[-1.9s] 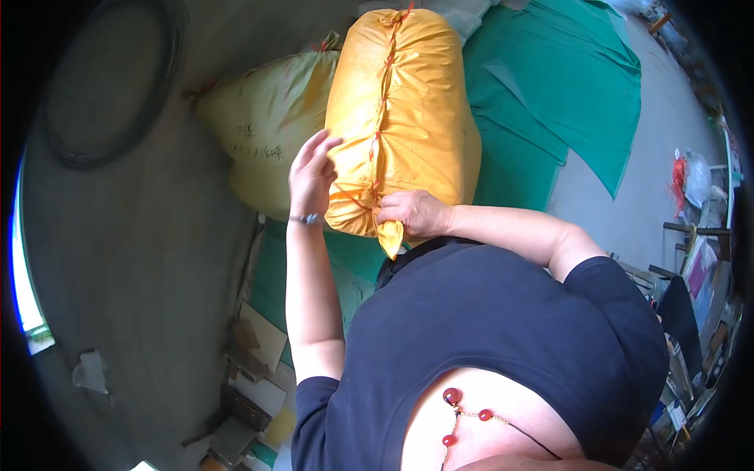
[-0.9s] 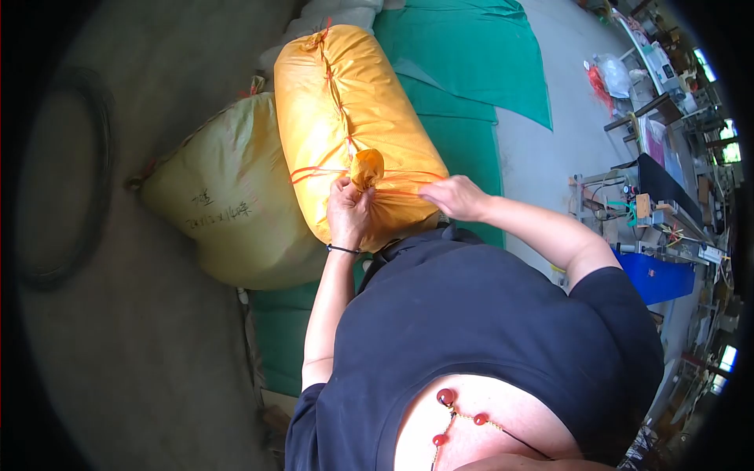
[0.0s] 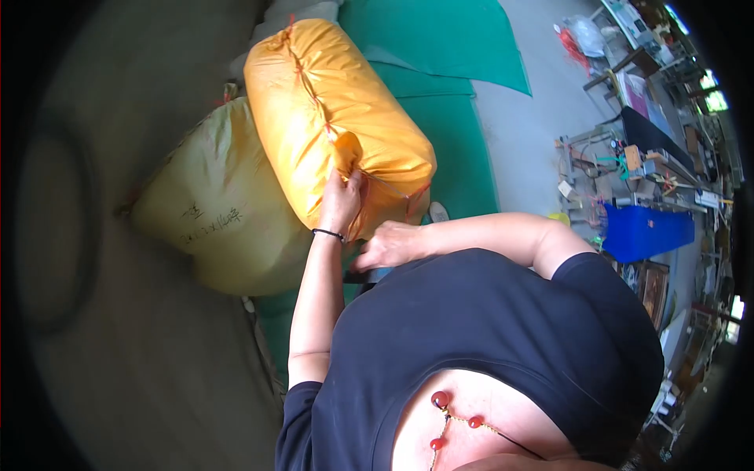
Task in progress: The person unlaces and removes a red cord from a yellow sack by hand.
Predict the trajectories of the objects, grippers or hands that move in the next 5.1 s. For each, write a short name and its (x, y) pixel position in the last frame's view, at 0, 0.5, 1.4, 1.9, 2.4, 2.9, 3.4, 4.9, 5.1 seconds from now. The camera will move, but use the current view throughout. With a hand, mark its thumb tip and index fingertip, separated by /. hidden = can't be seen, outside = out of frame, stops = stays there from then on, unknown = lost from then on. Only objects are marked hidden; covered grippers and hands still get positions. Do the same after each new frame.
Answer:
yellow sack: (337, 125) (337, 124) (321, 114) (321, 112) (328, 107) stops
red cord: (406, 206) (380, 200) (365, 155) (314, 205) (317, 156) (383, 138) (323, 155) (298, 146) (304, 144)
long metal needle: hidden hidden (404, 169) hidden hidden hidden hidden (335, 54) (335, 54)
left hand: (358, 171)/(358, 167) (351, 196)/(344, 202) (351, 196)/(356, 185) (291, 215)/(294, 218) (320, 148)/(311, 136) (347, 164)/(352, 161) (358, 165)/(363, 172) (343, 168)/(345, 163) (349, 172)/(353, 167)
right hand: (370, 265)/(369, 265) (415, 192)/(411, 186) (330, 144)/(353, 142) (358, 202)/(337, 190) (367, 179)/(373, 169) (400, 109)/(410, 108) (291, 133)/(289, 125) (386, 198)/(384, 193) (391, 194)/(396, 190)

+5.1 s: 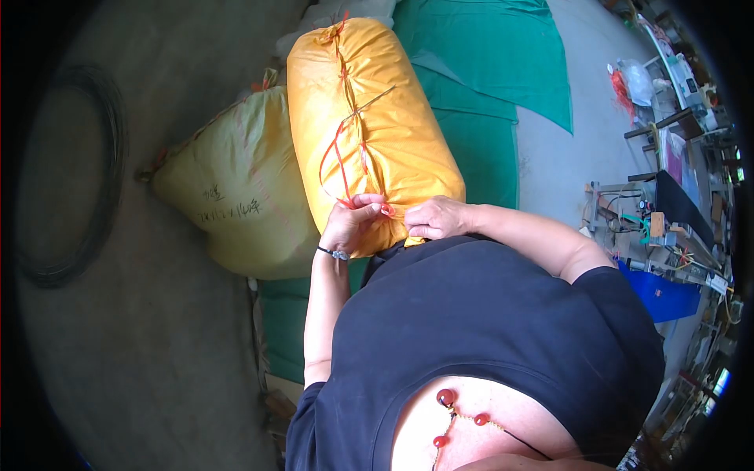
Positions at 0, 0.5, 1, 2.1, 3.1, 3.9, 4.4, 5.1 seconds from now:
red cord: (336, 165) (349, 161) (359, 167) (366, 166) (426, 173) (358, 208) (418, 194) (375, 206)
left hand: (376, 203)/(381, 199) (374, 202)/(374, 190) (371, 190)/(366, 186) (350, 185)/(359, 205) (384, 203)/(380, 204) (376, 209)/(377, 203) (381, 206)/(382, 192) (375, 204)/(371, 200)
right hand: (413, 236)/(419, 231) (410, 236)/(417, 232) (395, 188)/(390, 169) (381, 171)/(374, 172) (358, 197)/(355, 189) (381, 208)/(383, 201) (395, 257)/(396, 253) (383, 201)/(377, 202)

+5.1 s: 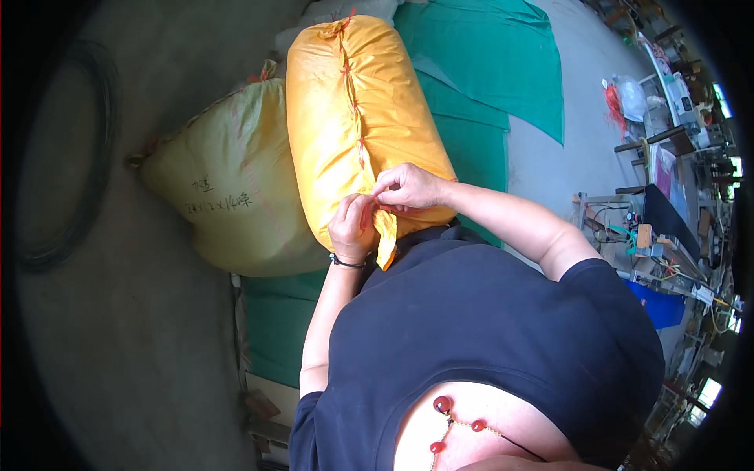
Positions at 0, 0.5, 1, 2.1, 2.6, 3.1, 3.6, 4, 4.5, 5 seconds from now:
red cord: (372, 203) (372, 201) (374, 199) (369, 192) (376, 198) (376, 203) (376, 200) (377, 203) (388, 205) (434, 220)
left hand: (372, 201)/(369, 197) (369, 202)/(367, 199) (371, 201)/(366, 197) (365, 203)/(367, 198) (375, 225)/(373, 219) (361, 219)/(367, 218) (369, 208)/(377, 217) (369, 225)/(375, 233) (394, 237)/(400, 215) (396, 227)/(395, 208)
right hand: (380, 199)/(374, 199) (377, 197)/(371, 198) (376, 185)/(371, 182) (376, 189)/(373, 187) (375, 186)/(372, 189) (377, 191)/(372, 189) (377, 186)/(371, 173) (380, 185)/(371, 171) (418, 231)/(423, 229) (490, 231)/(492, 229)

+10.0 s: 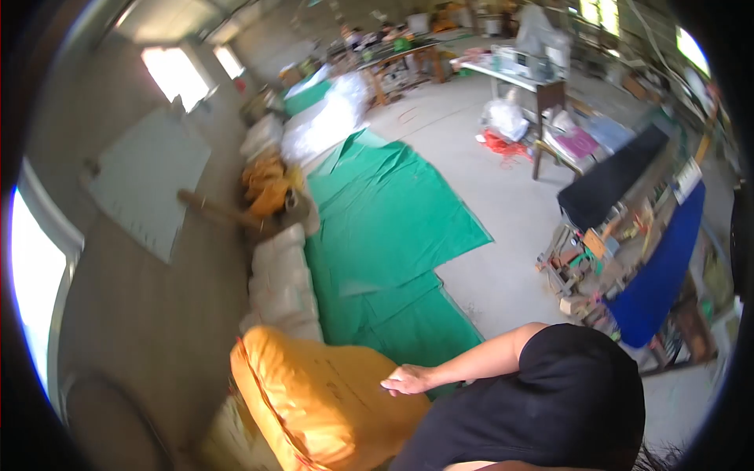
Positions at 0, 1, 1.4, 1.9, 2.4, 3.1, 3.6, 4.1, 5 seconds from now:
red cord: hidden outside outside outside outside (437, 457) (510, 411) hidden hidden
small thread snips: (390, 385) outside outside outside (325, 460) (430, 424) (624, 369) (652, 295) (652, 295)
left hand: (333, 470)/(317, 469) outside outside outside outside (406, 458)/(406, 459) (514, 413)/(508, 417) (557, 399)/(552, 402) (719, 256)/(731, 239)
right hand: (383, 384)/(395, 392) outside outside outside (307, 470)/outside (433, 434)/(436, 429) (625, 372)/(626, 374) (631, 327)/(634, 326) unknown

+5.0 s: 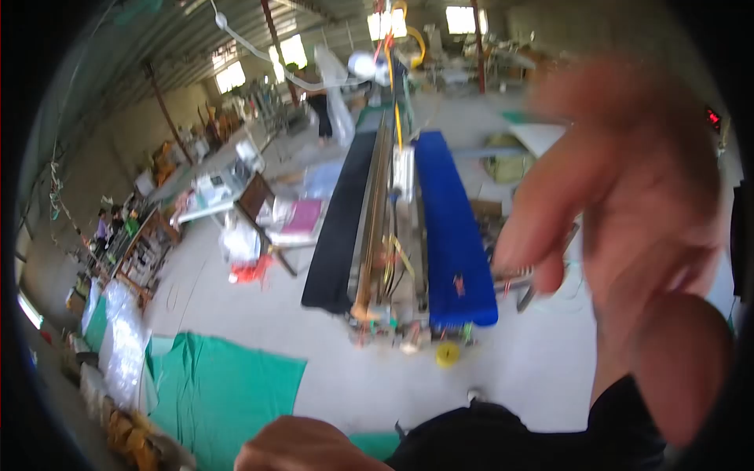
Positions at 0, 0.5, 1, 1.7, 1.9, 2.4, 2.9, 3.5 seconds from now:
red cord: hidden hidden hidden (212, 440) (215, 422) (189, 329) (187, 271) (180, 241)
long metal needle: hidden hidden outside (253, 446) (246, 437) (205, 340) hidden hidden

